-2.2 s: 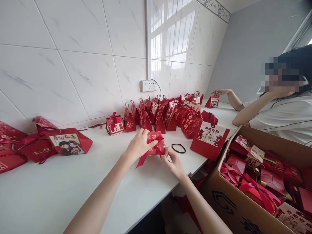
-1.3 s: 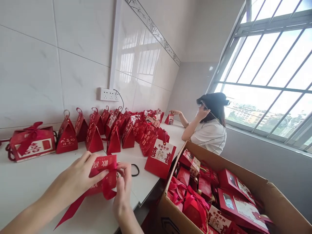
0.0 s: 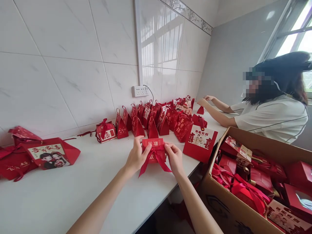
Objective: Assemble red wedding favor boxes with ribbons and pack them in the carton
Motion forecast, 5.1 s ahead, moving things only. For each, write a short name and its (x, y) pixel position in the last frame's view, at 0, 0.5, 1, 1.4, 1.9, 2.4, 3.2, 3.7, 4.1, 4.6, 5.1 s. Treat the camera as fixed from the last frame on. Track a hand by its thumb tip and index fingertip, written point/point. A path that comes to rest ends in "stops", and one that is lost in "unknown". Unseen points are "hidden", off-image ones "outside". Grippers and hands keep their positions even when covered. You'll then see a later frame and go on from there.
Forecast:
red favor box with ribbon bow: (154, 150) (157, 150) (158, 151) (158, 151) (158, 151) (158, 151) (160, 152) (162, 154) (163, 154) (161, 162) (166, 147)
left hand: (153, 146)/(146, 139) (153, 149)/(149, 152) (149, 146)/(149, 151) (148, 147)/(148, 152) (149, 147)/(147, 150) (150, 146)/(147, 151) (150, 147)/(149, 151) (151, 147)/(151, 152) (152, 147)/(151, 154) (149, 147)/(149, 154) (148, 152)/(147, 143)
right hand: (165, 144)/(164, 151) (169, 145)/(168, 151) (170, 146)/(168, 152) (170, 146)/(168, 151) (171, 147)/(169, 153) (171, 148)/(169, 154) (173, 148)/(171, 154) (175, 147)/(174, 154) (180, 155)/(176, 147) (168, 176)/(173, 147) (167, 163)/(177, 140)

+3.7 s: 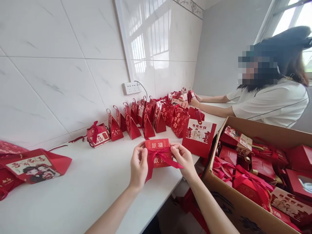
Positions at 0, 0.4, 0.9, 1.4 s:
red favor box with ribbon bow: (158, 153) (159, 154) (158, 162) (162, 145)
left hand: (146, 147)/(147, 153) (147, 148)/(147, 155) (143, 147)/(144, 155) (142, 153)/(142, 143)
right hand: (171, 145)/(171, 151) (178, 152)/(174, 144) (166, 177)/(170, 145) (164, 162)/(174, 136)

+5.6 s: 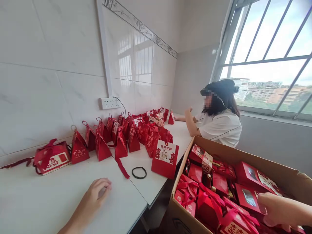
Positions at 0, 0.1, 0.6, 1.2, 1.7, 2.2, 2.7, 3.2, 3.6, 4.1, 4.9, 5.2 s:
red favor box with wedding couple picture and strap: hidden outside outside outside (42, 191) (76, 202) (85, 229) (75, 208) (75, 212) (66, 216) (69, 217) (68, 218)
left hand: (111, 186)/(110, 192) (111, 187)/(111, 193) (102, 209)/(101, 214) outside (34, 205)/outside outside/(3, 208) outside outside/(10, 215) (21, 216)/(24, 221) (21, 217)/(21, 227) (20, 217)/(18, 229) (21, 217)/(19, 229)
right hand: (252, 204)/(256, 203) (233, 196)/(234, 196) (92, 164)/(95, 170) (70, 186)/(72, 190) (47, 198)/(59, 188) (41, 201)/(49, 197) outside (29, 218)/(39, 214) (37, 208)/(46, 196) (29, 211)/(41, 196) (26, 215)/(40, 207) (29, 216)/(40, 212)

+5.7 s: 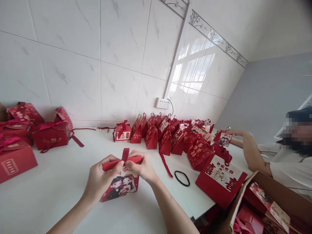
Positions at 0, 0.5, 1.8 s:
red favor box with wedding couple picture and strap: (121, 179) (123, 183) (138, 168)
left hand: (123, 161)/(117, 170) (125, 164)/(120, 171) (129, 163)/(129, 160)
right hand: (125, 162)/(127, 164) (126, 164)/(126, 165) (156, 143)/(141, 149)

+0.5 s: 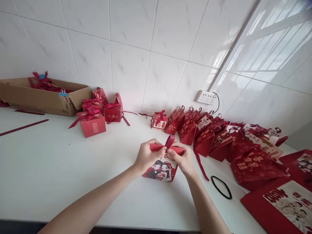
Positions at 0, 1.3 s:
red favor box with wedding couple picture and strap: (162, 162) (176, 155)
left hand: (165, 148)/(160, 152) (169, 148)/(167, 145)
right hand: (167, 147)/(166, 149) (200, 136)/(180, 139)

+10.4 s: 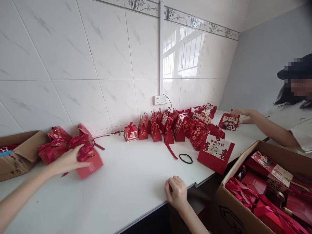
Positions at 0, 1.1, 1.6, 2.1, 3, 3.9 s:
red favor box with ribbon bow: (89, 162) (145, 152) (146, 153) (145, 153) (143, 155) (141, 150)
left hand: (89, 161)/(83, 145) (140, 153)/(136, 147) (140, 150)/(138, 154) (145, 155)/(140, 162) (134, 145)/(134, 150) (135, 149)/(133, 153)
right hand: (169, 180)/(170, 193) (147, 146)/(147, 140) (148, 147)/(147, 141) (147, 147)/(148, 141) (145, 153)/(145, 146) (148, 145)/(151, 149)

